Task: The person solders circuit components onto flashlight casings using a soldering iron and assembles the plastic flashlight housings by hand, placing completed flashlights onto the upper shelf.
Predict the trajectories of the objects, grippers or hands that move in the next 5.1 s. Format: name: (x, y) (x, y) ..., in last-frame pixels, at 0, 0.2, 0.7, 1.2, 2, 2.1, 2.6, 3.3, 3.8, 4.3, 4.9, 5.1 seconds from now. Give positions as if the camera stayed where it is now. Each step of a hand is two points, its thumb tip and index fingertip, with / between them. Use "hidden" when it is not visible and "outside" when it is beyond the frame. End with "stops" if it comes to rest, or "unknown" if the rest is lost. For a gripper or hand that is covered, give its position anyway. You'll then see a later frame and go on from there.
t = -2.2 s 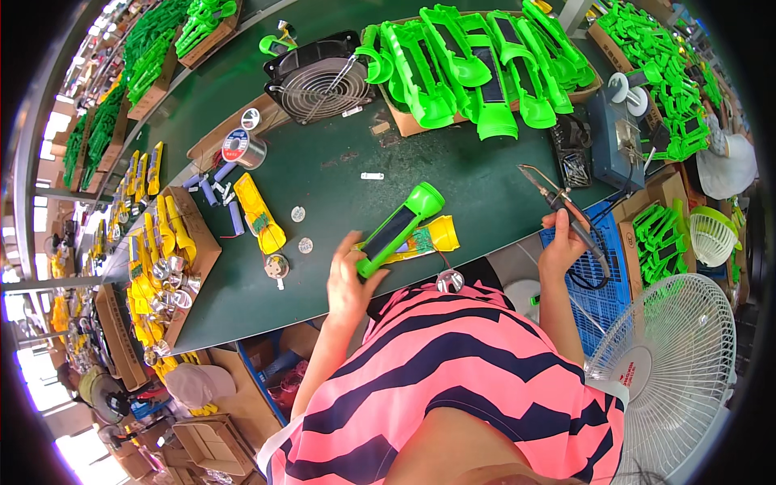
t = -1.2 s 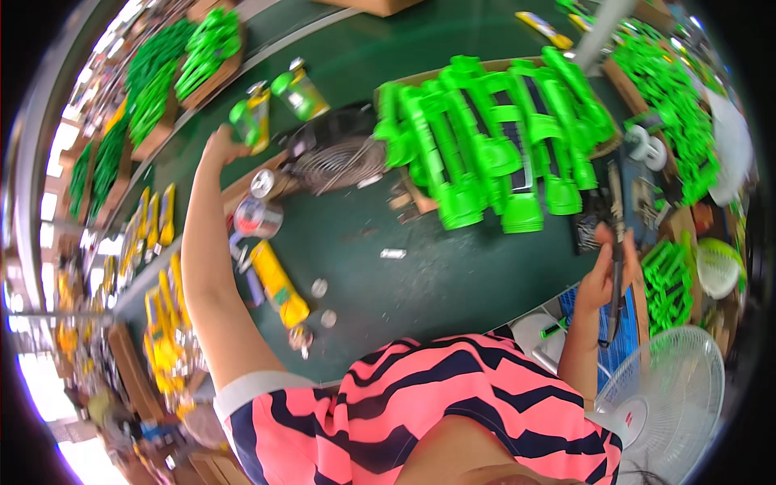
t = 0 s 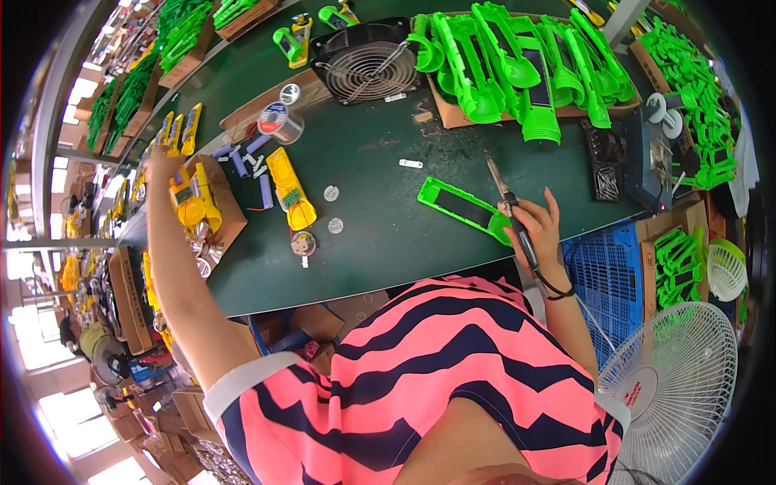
soldering iron: (515, 218) (503, 239) (514, 224) (515, 224) (509, 247) (510, 229) (496, 209) (523, 227) (518, 230) (518, 229) (522, 231) (538, 211)
green flashlight casing half: (467, 210) (465, 212) (471, 197) (470, 198) (452, 218) (448, 218) (448, 218) (449, 217) (452, 218) (452, 219) (427, 218) (427, 218)
yellow flashlight casing with circuit board: (188, 192) (169, 173) (376, 225) (428, 225) (429, 237) stops
left hand: (189, 154)/(169, 142) (149, 155)/(131, 146) (325, 209)/(318, 205) (454, 246)/(462, 236) (406, 216)/(407, 214) (407, 223)/(409, 223) (406, 221)/(410, 222) (404, 221)/(409, 224) (404, 221)/(408, 223) (438, 259)/(449, 252) (440, 224)/(441, 223) (439, 223)/(441, 223)
right hand: (510, 228)/(513, 213) (498, 247)/(503, 230) (511, 223)/(509, 211) (513, 223)/(511, 209) (486, 251)/(492, 232) (484, 239)/(489, 225) (481, 213)/(479, 208) (507, 226)/(509, 212) (497, 239)/(509, 210) (496, 244)/(504, 208) (497, 234)/(504, 211) (522, 218)/(525, 204)

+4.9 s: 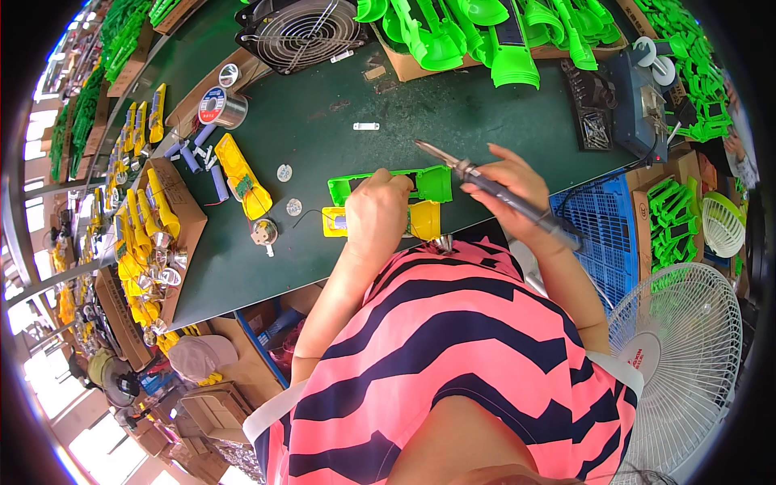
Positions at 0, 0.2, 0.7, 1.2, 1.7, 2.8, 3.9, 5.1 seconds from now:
soldering iron: (500, 192) (517, 167) (498, 162) (500, 165) (497, 171) (464, 185) (502, 219) (503, 223)
green flashlight casing half: (390, 187) (394, 160) stops
yellow flashlight casing with circuit board: (382, 221) (382, 221) (382, 221) (382, 221) (382, 221) (396, 200) stops
left hand: (406, 191)/(408, 190) (405, 190)/(408, 189) (400, 189)/(401, 189) (401, 190)/(403, 189) (400, 191)/(401, 191) (399, 204)/(392, 197) (401, 208)/(398, 206) (399, 204)/(396, 202)
right hand: (471, 197)/(476, 171) (499, 178)/(501, 161) (473, 180)/(470, 166) (482, 178)/(481, 166) (476, 183)/(476, 171) (442, 214)/(443, 158) (478, 219)/(486, 203) (484, 224)/(492, 208)

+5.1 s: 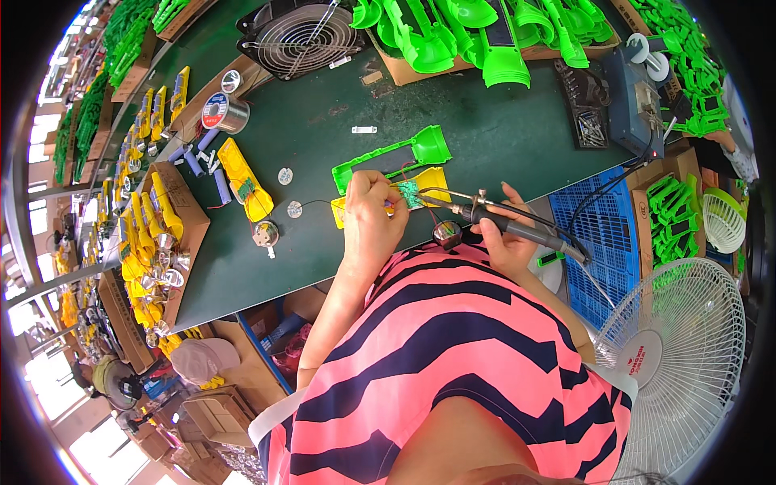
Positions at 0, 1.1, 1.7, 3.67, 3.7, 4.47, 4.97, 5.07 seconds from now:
left hand: (397, 205)/(394, 202) (396, 203)/(395, 199) (335, 206)/(332, 201) (399, 217)/(400, 212) (399, 215)/(400, 211) (398, 204)/(396, 205) stops

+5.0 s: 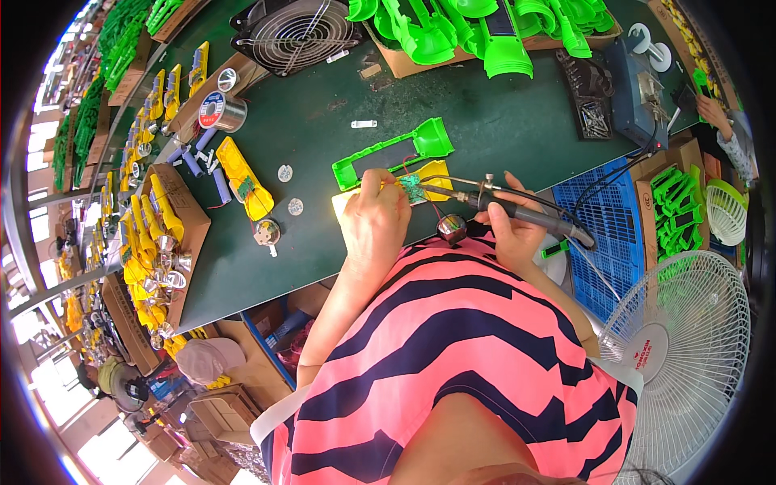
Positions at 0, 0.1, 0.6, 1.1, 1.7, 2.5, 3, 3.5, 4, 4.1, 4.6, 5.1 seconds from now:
soldering iron: (507, 209) (515, 208) (533, 203) (552, 202) (581, 171) (626, 146) (608, 45) (589, 191) (494, 166) (497, 166) (501, 173) (484, 199)
green flashlight casing half: (392, 154) (392, 154) (392, 154) (392, 154) (382, 162) (248, 4) outside outside outside hidden hidden hidden
yellow flashlight casing with circuit board: (393, 190) (393, 190) (393, 190) (393, 190) (402, 172) outside outside outside hidden hidden hidden hidden
green flashlight casing half: hidden hidden hidden hidden hidden hidden outside (547, 132) (445, 148) (441, 151) (440, 153) (425, 185)
yellow flashlight casing with circuit board: hidden hidden hidden hidden hidden hidden (99, 196) (103, 204) (289, 220) (364, 219) (387, 213) (387, 213)
left hand: (401, 200)/(398, 199) (400, 199)/(398, 198) (402, 198)/(399, 198) (349, 173)/(345, 160) (368, 210)/(338, 192) (270, 32)/(248, 35) (110, 210)/(104, 222) (129, 219)/(105, 204) (254, 203)/(235, 202) (330, 202)/(317, 203) (449, 197)/(452, 181) (371, 186)/(373, 182)
right hand: (485, 211)/(493, 195) (493, 211)/(501, 193) (518, 205)/(525, 189) (537, 198)/(546, 184) (576, 167)/(578, 160) (618, 146)/(638, 144) (578, 28)/(600, 10) (567, 209)/(580, 185) (494, 166)/(489, 152) (492, 170)/(486, 152) (492, 181)/(492, 156) (474, 209)/(471, 184)

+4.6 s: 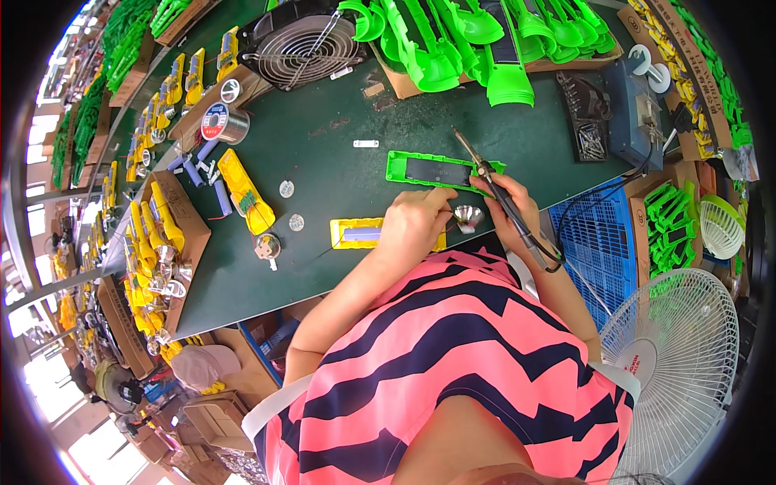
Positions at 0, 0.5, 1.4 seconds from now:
soldering iron: (500, 194) (482, 219) (473, 188)
green flashlight casing half: (441, 172) (426, 204) (419, 202)
left hand: (448, 216)/(452, 201) (373, 203)/(376, 200) (377, 208)/(384, 206)
right hand: (490, 201)/(492, 178) (472, 229)/(470, 204) (460, 192)/(458, 186)

